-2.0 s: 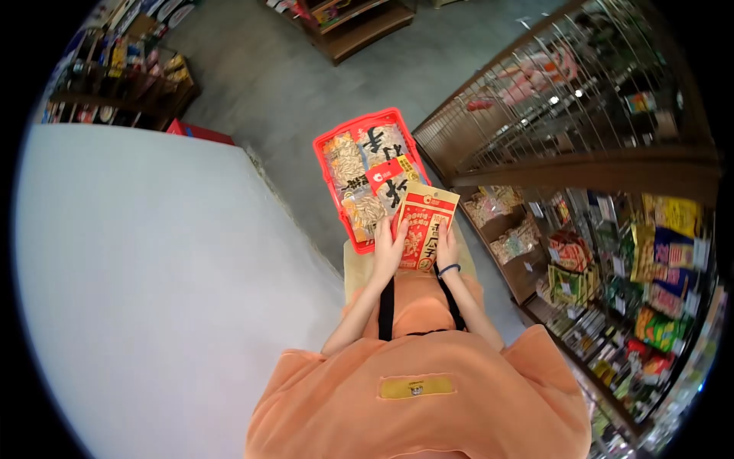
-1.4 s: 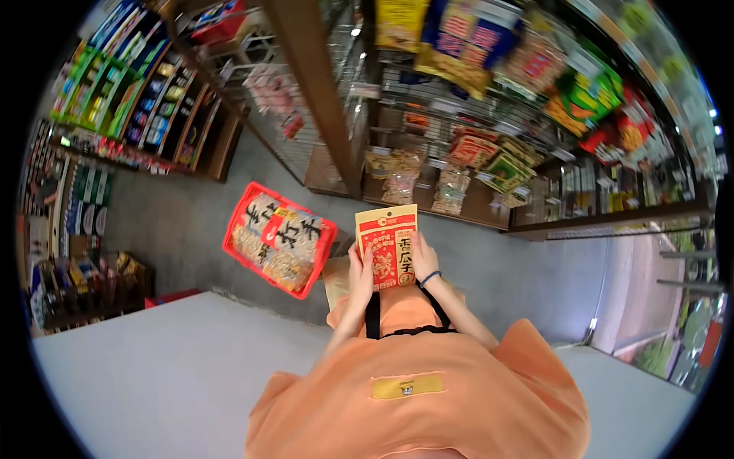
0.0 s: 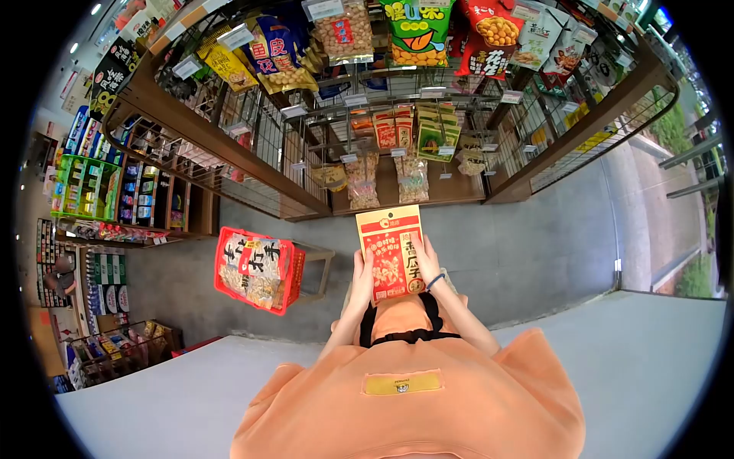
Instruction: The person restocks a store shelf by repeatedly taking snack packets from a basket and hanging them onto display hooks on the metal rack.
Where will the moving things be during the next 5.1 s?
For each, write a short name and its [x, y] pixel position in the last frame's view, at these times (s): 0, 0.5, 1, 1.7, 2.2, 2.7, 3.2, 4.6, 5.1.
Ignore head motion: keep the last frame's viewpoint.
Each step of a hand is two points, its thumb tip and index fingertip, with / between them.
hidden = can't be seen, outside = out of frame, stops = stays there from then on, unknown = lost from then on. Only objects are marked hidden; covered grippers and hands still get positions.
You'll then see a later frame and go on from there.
red and tan sunflower seed packet: [392, 252] [392, 249] [397, 225] [396, 168] [397, 161] [398, 152] [394, 142] [391, 147] [391, 147]
left hand: [366, 251]/[371, 250] [365, 236]/[367, 234] [382, 205]/[380, 203] [391, 158]/[390, 155] [391, 147]/[391, 143] [388, 137]/[389, 133] [385, 141]/[374, 132] [383, 295]/[386, 292] [370, 295]/[373, 292]
right hand: [419, 234]/[416, 241] [414, 232]/[416, 233] [416, 216]/[413, 219] [409, 161]/[409, 159] [412, 152]/[410, 151] [411, 143]/[411, 142] [410, 149]/[420, 144] [459, 274]/[457, 270] [478, 264]/[469, 260]

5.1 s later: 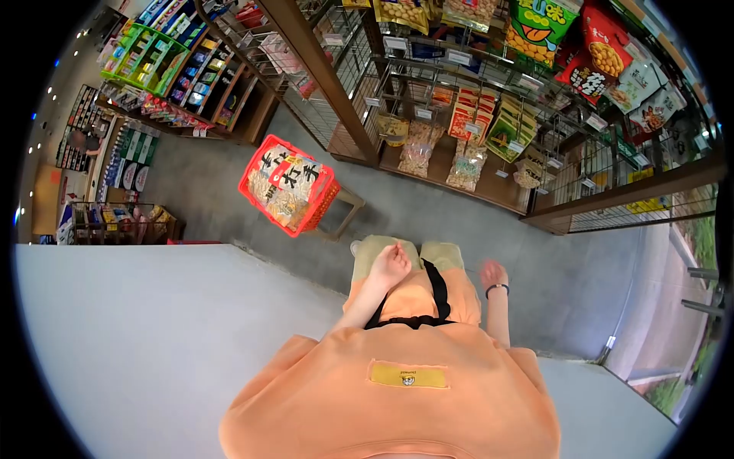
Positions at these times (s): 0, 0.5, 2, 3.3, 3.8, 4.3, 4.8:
red-topped seed pouch with black calligraphy: [298, 178] [298, 178] [299, 178] [306, 198] [319, 205] [381, 220] [411, 240]
left hand: [394, 247]/[398, 245] [288, 242]/[289, 241] [279, 182]/[277, 189] [286, 198]/[289, 196] [294, 197]/[302, 195] [355, 212]/[363, 209] [388, 211]/[394, 210]
right hand: [501, 266]/[494, 260] [388, 222]/[385, 222] [317, 171]/[327, 164] [312, 207]/[325, 199] [332, 214]/[337, 216] [396, 219]/[398, 216] [431, 241]/[430, 238]

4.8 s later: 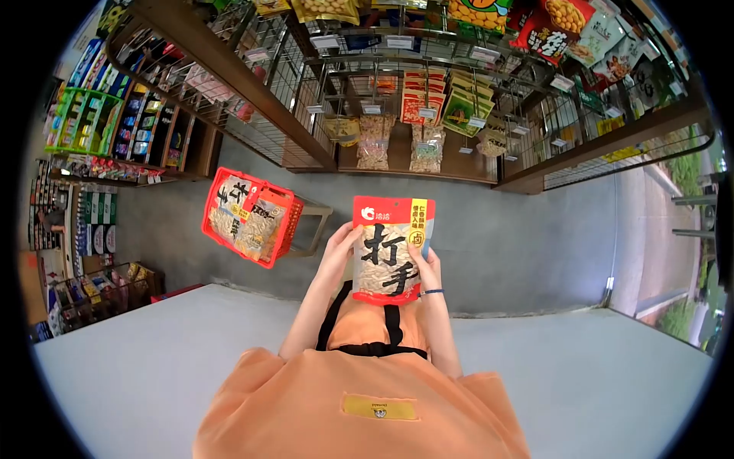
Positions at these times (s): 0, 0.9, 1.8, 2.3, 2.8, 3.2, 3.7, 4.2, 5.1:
red-topped seed pouch with black calligraphy: [390, 250] [369, 179] [373, 144] [366, 131] [374, 121] [378, 120] [376, 117] [377, 106] [378, 91]
left hand: [358, 229]/[364, 225] [353, 158]/[358, 159] [362, 133]/[363, 131] [357, 127]/[356, 124] [364, 111]/[364, 108] [366, 105]/[367, 101] [364, 102]/[366, 98] [365, 86]/[367, 85] [366, 84]/[363, 74]
right hand: [411, 247]/[409, 243] [381, 179]/[382, 184] [380, 141]/[381, 138] [373, 129]/[373, 127] [381, 117]/[381, 116] [385, 112]/[384, 110] [384, 108]/[384, 108] [386, 96]/[387, 94] [383, 88]/[402, 81]

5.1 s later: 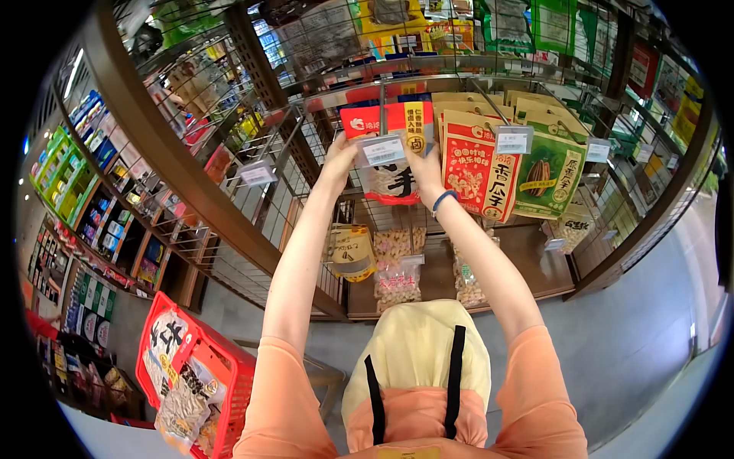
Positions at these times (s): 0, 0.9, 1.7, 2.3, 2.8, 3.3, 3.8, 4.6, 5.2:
red-topped seed pouch with black calligraphy: [167, 342] [167, 342] [167, 342] [167, 342] [167, 342] [167, 342] [167, 342] [174, 339] [193, 351]
left hand: [365, 137]/[359, 128] [360, 244]/[361, 239] outside unknown
right hand: [398, 142]/[427, 137] [411, 324]/[393, 318] [597, 440]/[592, 417] [603, 439]/[600, 440] outside outside outside [157, 375]/[165, 379] [166, 370]/[180, 374]

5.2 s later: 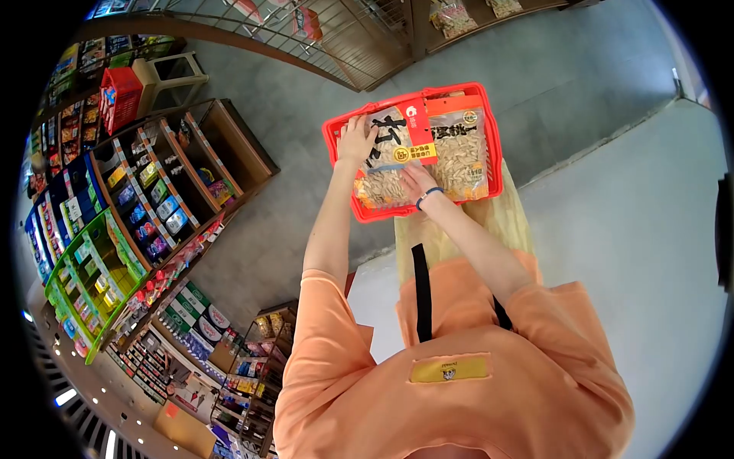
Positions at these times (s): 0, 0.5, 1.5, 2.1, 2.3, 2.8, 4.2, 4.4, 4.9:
red-topped seed pouch with black calligraphy: [396, 137] [391, 153] [553, 181] [649, 177] [646, 151] [624, 51] [618, 51] [595, 39] outside
left hand: [376, 129]/[365, 115] [370, 137]/[361, 129] [551, 205]/[542, 202] [661, 189]/[653, 188] [655, 155]/[645, 155] [625, 54]/[618, 62] [618, 26]/[610, 29] [594, 9]/[588, 12] outside
right hand: [408, 164]/[410, 160] [413, 158]/[412, 158] [603, 172]/[586, 168] [677, 176]/[671, 171] [676, 154]/[670, 147] [648, 29]/[639, 25] [630, 29]/[626, 36] [605, 15]/[598, 20] outside

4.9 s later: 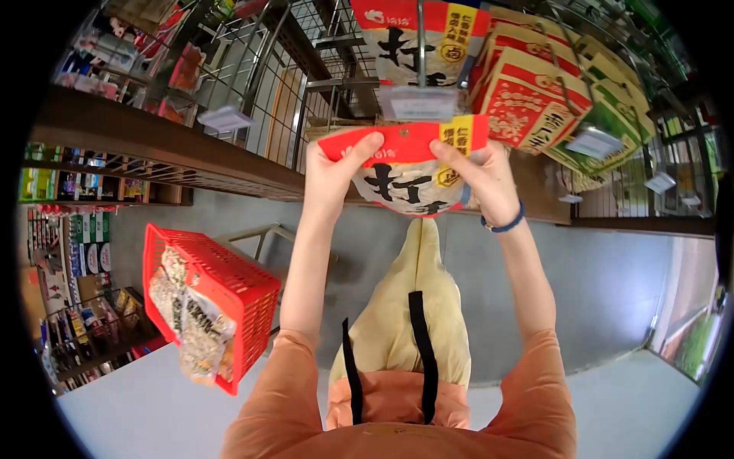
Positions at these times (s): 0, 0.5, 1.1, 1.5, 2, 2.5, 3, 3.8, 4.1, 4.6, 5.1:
red-topped seed pouch with black calligraphy: [407, 166] [414, 134] [424, 127] [420, 116] [418, 83] [416, 75] [404, 71] stops
left hand: [377, 137]/[378, 134] [380, 109]/[380, 94] [382, 94]/[383, 85] [381, 77]/[384, 71] [387, 38]/[392, 30] [392, 34]/[391, 27] [377, 219]/[357, 209] [356, 385]/[351, 371] [348, 455]/[334, 432] outside outside
right hand: [438, 148]/[433, 146] [451, 120]/[441, 110] [461, 105]/[451, 94] [456, 93]/[451, 85] [463, 46]/[474, 35] [460, 34]/[457, 26] [441, 243]/[446, 233] [437, 354]/[434, 336] [458, 395]/[458, 375] [441, 424]/[439, 406] [479, 431]/[475, 414]

